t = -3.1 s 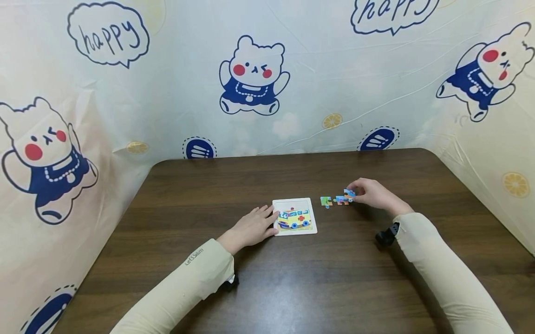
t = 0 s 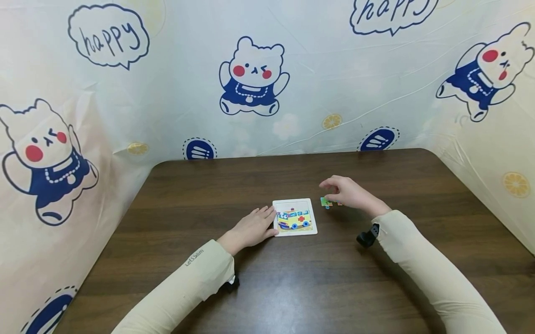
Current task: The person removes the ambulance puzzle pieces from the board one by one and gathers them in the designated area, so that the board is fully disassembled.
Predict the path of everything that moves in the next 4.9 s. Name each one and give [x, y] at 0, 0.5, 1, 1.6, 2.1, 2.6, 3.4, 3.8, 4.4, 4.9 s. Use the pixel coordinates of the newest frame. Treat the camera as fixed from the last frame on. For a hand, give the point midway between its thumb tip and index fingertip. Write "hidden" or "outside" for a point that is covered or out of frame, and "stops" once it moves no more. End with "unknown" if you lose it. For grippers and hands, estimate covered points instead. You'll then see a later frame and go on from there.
right hand: [316, 193] [301, 198] [288, 205] [279, 215] [277, 218] [277, 219] [279, 214] stops

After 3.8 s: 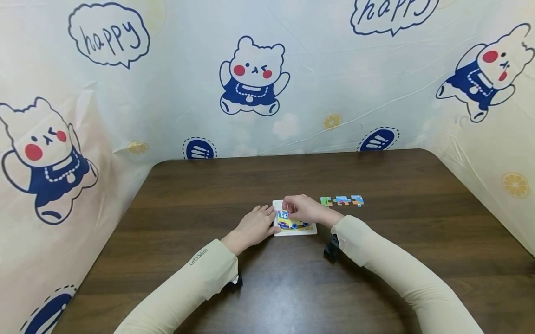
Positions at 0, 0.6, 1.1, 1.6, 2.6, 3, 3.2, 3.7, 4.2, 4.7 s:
ambulance windshield puzzle piece: [283, 214] [284, 215] [284, 215] [284, 215] [283, 216] [282, 217] [283, 216] [284, 213] [292, 207] [303, 202]
right hand: [278, 215] [278, 214] [280, 214] [280, 214] [279, 214] [278, 215] [279, 216] [280, 213] [287, 205] [298, 199]

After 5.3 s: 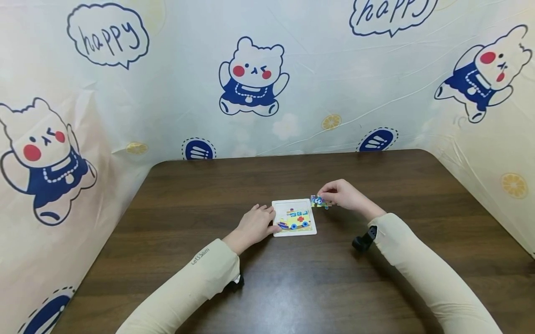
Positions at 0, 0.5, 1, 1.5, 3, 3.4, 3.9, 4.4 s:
ambulance windshield puzzle piece: [317, 201] [323, 200] [326, 203] [328, 209] [330, 216] stops
right hand: [312, 197] [318, 196] [322, 199] [324, 204] [325, 211] [324, 210] [324, 209] [320, 207]

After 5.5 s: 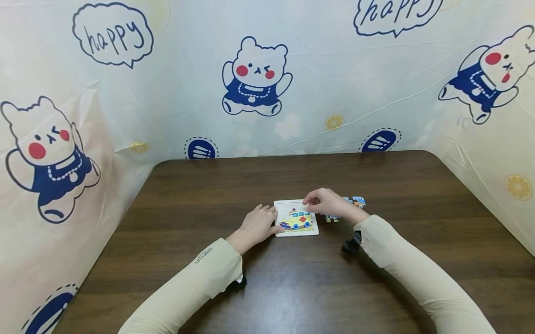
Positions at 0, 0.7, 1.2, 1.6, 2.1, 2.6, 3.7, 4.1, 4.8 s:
yellow puzzle piece with siren and window: [295, 215] [295, 215] [295, 215] [295, 214] [295, 214] [296, 214] [300, 211] [306, 208] [318, 206]
right hand: [298, 208] [289, 213] [287, 216] [287, 215] [288, 212] [289, 211] [293, 207] [300, 204] [312, 202]

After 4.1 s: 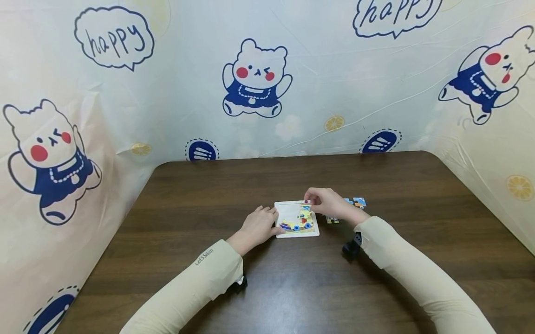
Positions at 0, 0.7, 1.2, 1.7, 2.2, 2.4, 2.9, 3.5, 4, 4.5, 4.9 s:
yellow puzzle piece with siren and window: [306, 209] [318, 207] [329, 206] [338, 208] [346, 213] [348, 215] stops
right hand: [300, 205] [313, 203] [323, 202] [334, 204] [341, 209] [343, 210] [343, 211] [343, 211] [339, 209] [333, 208] [324, 207]

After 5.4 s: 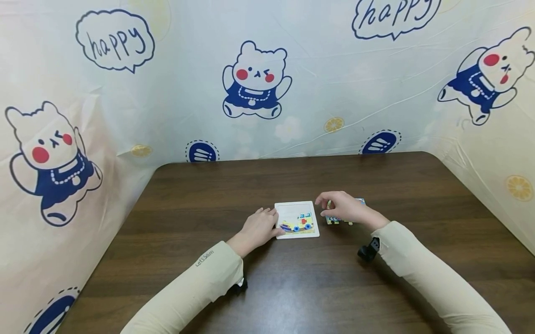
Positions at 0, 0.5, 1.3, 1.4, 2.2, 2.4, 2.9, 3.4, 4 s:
right hand: [311, 210] [302, 217] [299, 222] [298, 221] [298, 219] [299, 219] [299, 221] [300, 217] [307, 210]

